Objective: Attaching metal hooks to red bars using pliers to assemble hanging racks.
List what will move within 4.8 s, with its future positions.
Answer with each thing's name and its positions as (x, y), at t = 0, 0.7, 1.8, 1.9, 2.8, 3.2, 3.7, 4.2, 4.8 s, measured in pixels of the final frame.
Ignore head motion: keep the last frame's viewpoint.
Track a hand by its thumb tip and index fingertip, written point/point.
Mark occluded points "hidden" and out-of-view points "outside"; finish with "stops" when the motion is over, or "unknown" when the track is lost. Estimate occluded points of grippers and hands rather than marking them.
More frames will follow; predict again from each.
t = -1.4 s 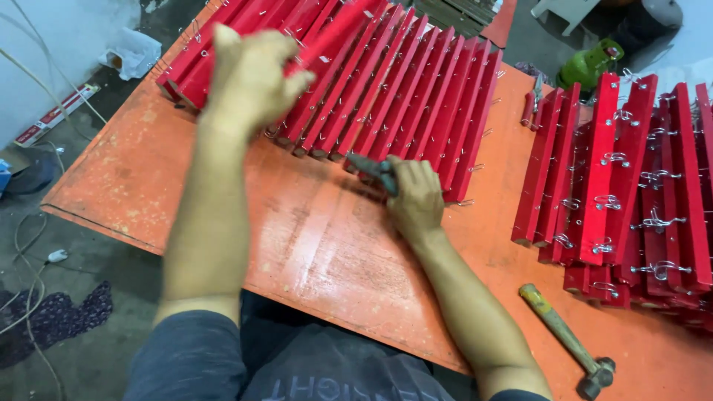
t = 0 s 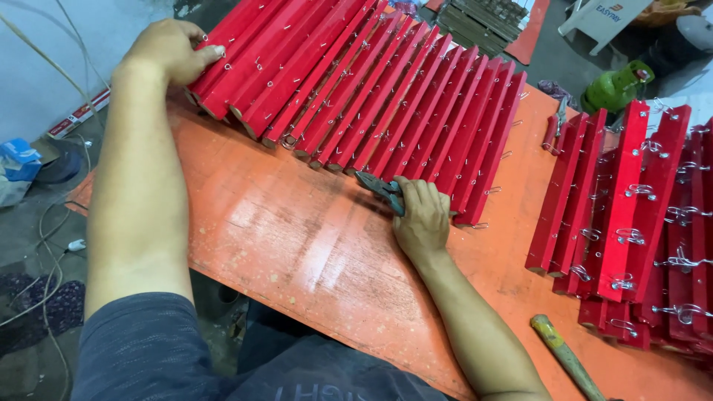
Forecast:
dark-handled pliers: (384, 190) (384, 191) (511, 166) (523, 171) (503, 179) (504, 179) (526, 177) (634, 191) (650, 217)
left hand: (219, 52)/(204, 49) (228, 30)/(211, 25) (395, 159)/(395, 148) (395, 159)/(395, 149) (395, 159)/(393, 152) (393, 162)/(393, 154) (400, 159)/(398, 150) (450, 173)/(447, 164) (516, 200)/(515, 193)
right hand: (406, 201)/(398, 179) (405, 203)/(397, 180) (493, 184)/(493, 181) (505, 184)/(503, 185) (494, 195)/(497, 193) (496, 196)/(498, 193) (513, 197)/(520, 192) (619, 217)/(636, 223) (626, 239)/(663, 246)

